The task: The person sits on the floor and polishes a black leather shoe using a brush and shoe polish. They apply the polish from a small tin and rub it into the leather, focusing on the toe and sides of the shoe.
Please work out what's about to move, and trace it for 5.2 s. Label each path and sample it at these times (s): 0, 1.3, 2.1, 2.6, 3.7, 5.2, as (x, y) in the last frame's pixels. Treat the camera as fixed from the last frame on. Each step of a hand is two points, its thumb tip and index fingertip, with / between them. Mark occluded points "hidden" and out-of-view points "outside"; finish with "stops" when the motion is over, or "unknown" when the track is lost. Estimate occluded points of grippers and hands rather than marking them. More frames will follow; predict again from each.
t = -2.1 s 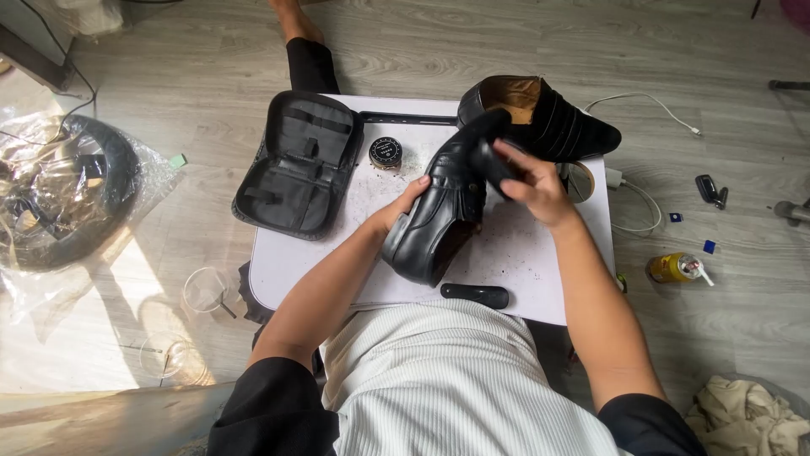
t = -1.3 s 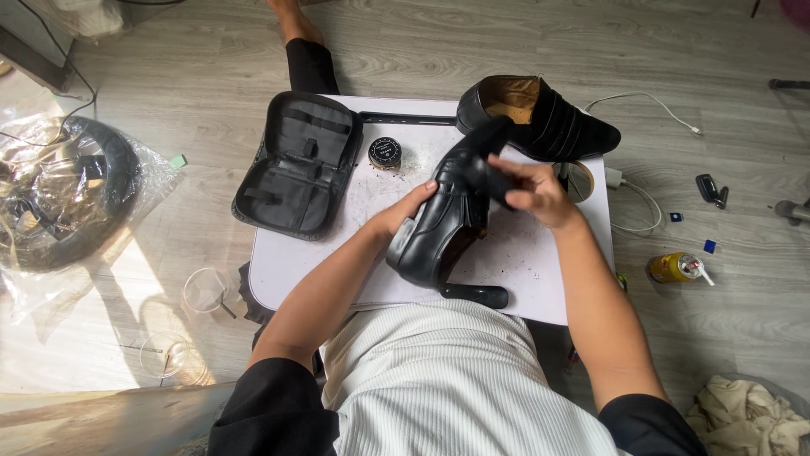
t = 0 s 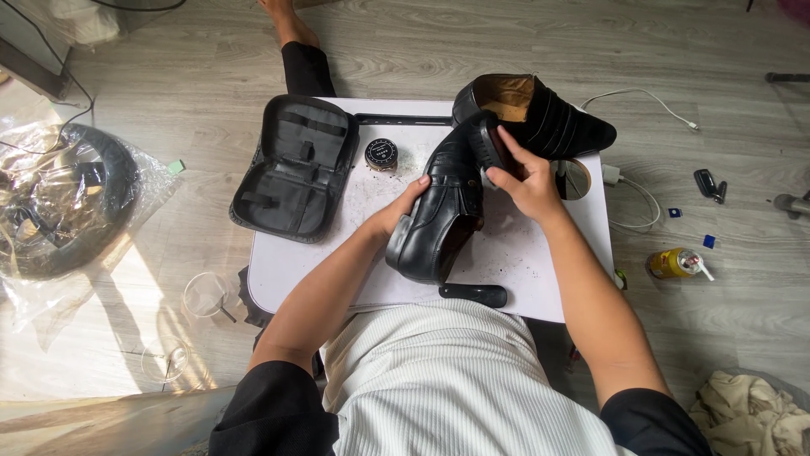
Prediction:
black oval shoe brush: (492, 146) (487, 183) (493, 156) (496, 150) (497, 160) (503, 158)
small round shoe polish tin: (381, 157) (381, 157) (381, 157) (381, 157) (381, 157) (377, 140)
left hand: (422, 170)/(451, 191) (426, 173)/(452, 192) (427, 171)/(455, 190) (430, 170)/(458, 192) (445, 183)/(456, 166) (389, 152)/(378, 118)
right hand: (487, 178)/(495, 133) (496, 206)/(486, 160) (491, 181)/(494, 138) (489, 176)/(496, 133) (482, 187)/(490, 145) (493, 176)/(521, 162)

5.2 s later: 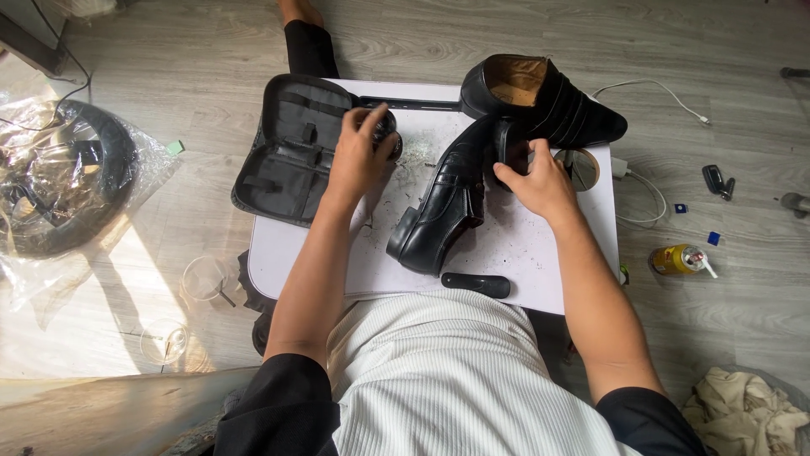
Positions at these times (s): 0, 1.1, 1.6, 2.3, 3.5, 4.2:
black oval shoe brush: (510, 149) (515, 166) stops
small round shoe polish tin: (382, 128) (428, 153) (432, 158) (434, 167) (441, 152) (414, 140)
black and gold tin lid: (382, 125) (425, 153) (430, 157) (434, 164) (418, 143) hidden
left hand: (394, 140)/(383, 104) (422, 150)/(427, 127) (427, 152)/(433, 129) (437, 167)/(437, 138) (396, 132)/(420, 104) (387, 129)/(412, 107)
right hand: (499, 168)/(527, 154) (432, 171)/(443, 142) (447, 173)/(444, 155) (448, 175)/(454, 164) (467, 158)/(462, 157) (519, 151)/(527, 147)

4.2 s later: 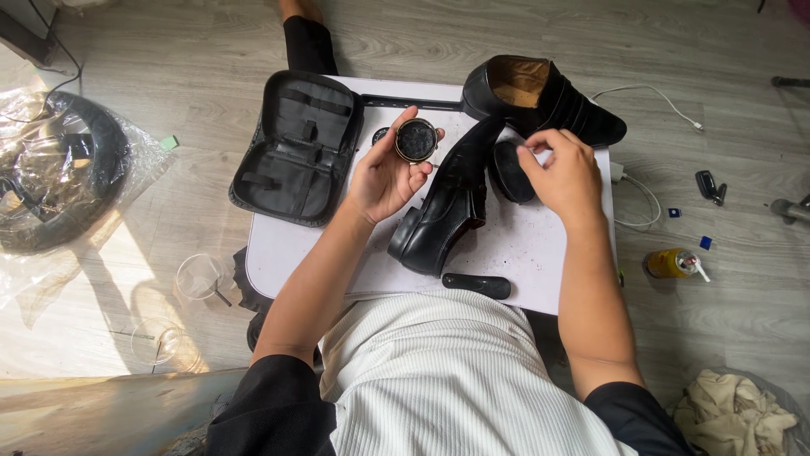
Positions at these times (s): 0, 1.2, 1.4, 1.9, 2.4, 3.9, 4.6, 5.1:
black oval shoe brush: (513, 171) (522, 135) (521, 141) (491, 168) (483, 171) (514, 142) (514, 146) (512, 154)
small round shoe polish tin: (416, 139) (442, 149) (446, 151) (446, 156) (441, 156) (399, 125) (403, 127) (404, 135)
left hand: (390, 128)/(415, 106) (428, 159)/(437, 123) (435, 163)/(442, 124) (440, 169)/(445, 126) (436, 167)/(445, 125) (406, 134)/(394, 101) (412, 141)/(393, 116) (414, 151)/(398, 113)
right hand: (521, 152)/(529, 148) (511, 160)/(548, 125) (509, 161)/(537, 122) (476, 188)/(507, 147) (465, 192)/(497, 152) (519, 138)/(533, 121) (500, 152)/(523, 116) (495, 161)/(517, 126)

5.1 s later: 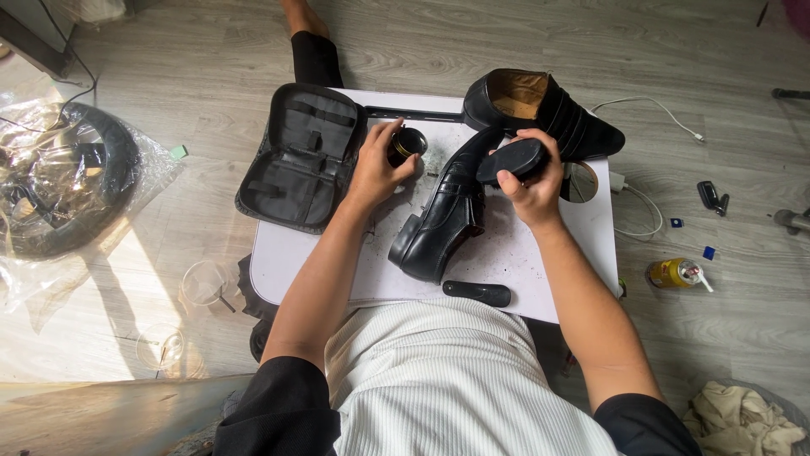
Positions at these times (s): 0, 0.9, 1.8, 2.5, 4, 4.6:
black leather shoe: (449, 209) (449, 209) (434, 201) (435, 202) (449, 211) (449, 211)
black oval shoe brush: (513, 162) (511, 169) (495, 156) (489, 153) (488, 160) (480, 171)
small round shoe polish tin: (408, 143) (386, 147) (386, 147) (386, 147) (389, 144) (385, 128)
black and gold tin lid: (400, 155) (433, 157) hidden hidden (428, 161) (428, 161)
left hand: (417, 159)/(401, 122) (431, 182)/(432, 138) (416, 159)/(426, 129) (416, 166)/(429, 126) (397, 161)/(376, 120) (394, 144)/(369, 108)
right hand: (496, 169)/(518, 135) (489, 181)/(515, 147) (478, 171)/(489, 143) (477, 165)/(489, 138) (476, 176)/(486, 147) (473, 192)/(476, 163)

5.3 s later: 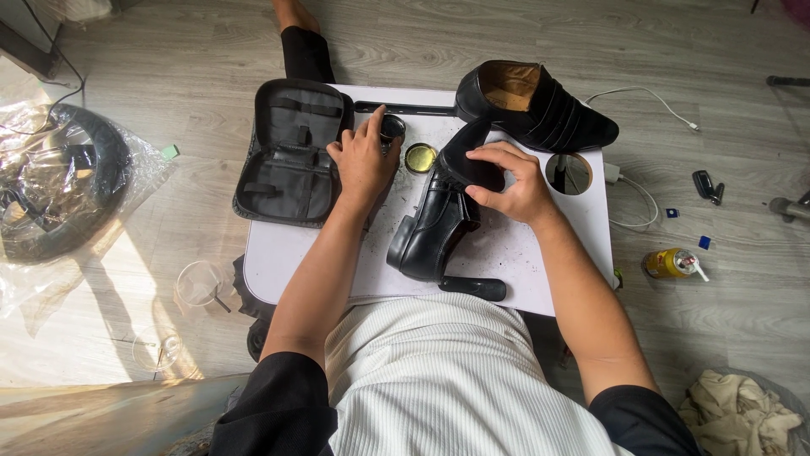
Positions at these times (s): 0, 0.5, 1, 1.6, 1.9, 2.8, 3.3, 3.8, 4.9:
black oval shoe brush: (471, 166) (471, 167) (472, 167) (472, 165) (472, 164) (472, 165) (473, 155) (475, 165) (488, 160)
left hand: (397, 144)/(382, 109) (397, 144)/(391, 103) (396, 144)/(380, 105) (395, 150)/(380, 124) (392, 149)/(382, 116) (402, 151)/(383, 106) (438, 184)/(421, 175) (440, 185)/(432, 165) (442, 185)/(442, 167)
right hand: (465, 188)/(468, 158) (464, 188)/(468, 159) (464, 188)/(469, 159) (463, 186)/(468, 156) (464, 185)/(468, 154) (466, 183)/(471, 155) (470, 170)/(480, 139) (467, 187)/(469, 145) (474, 179)/(482, 140)

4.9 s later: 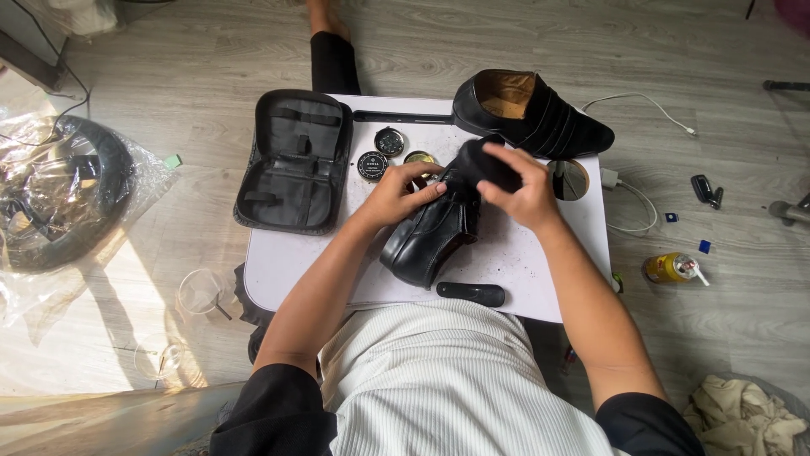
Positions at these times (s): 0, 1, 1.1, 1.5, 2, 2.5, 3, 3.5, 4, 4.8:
black oval shoe brush: (490, 166) (489, 178) (497, 163) (498, 162) (494, 178) (499, 162) (496, 172) (482, 193) (498, 168) (492, 168)
right hand: (476, 184)/(484, 146) (476, 202)/(480, 159) (480, 187)/(488, 142) (485, 187)/(492, 146) (487, 199)/(486, 160) (487, 188)/(492, 146) (480, 199)/(482, 156) (479, 219)/(471, 176) (482, 196)/(483, 154) (484, 199)/(485, 153)

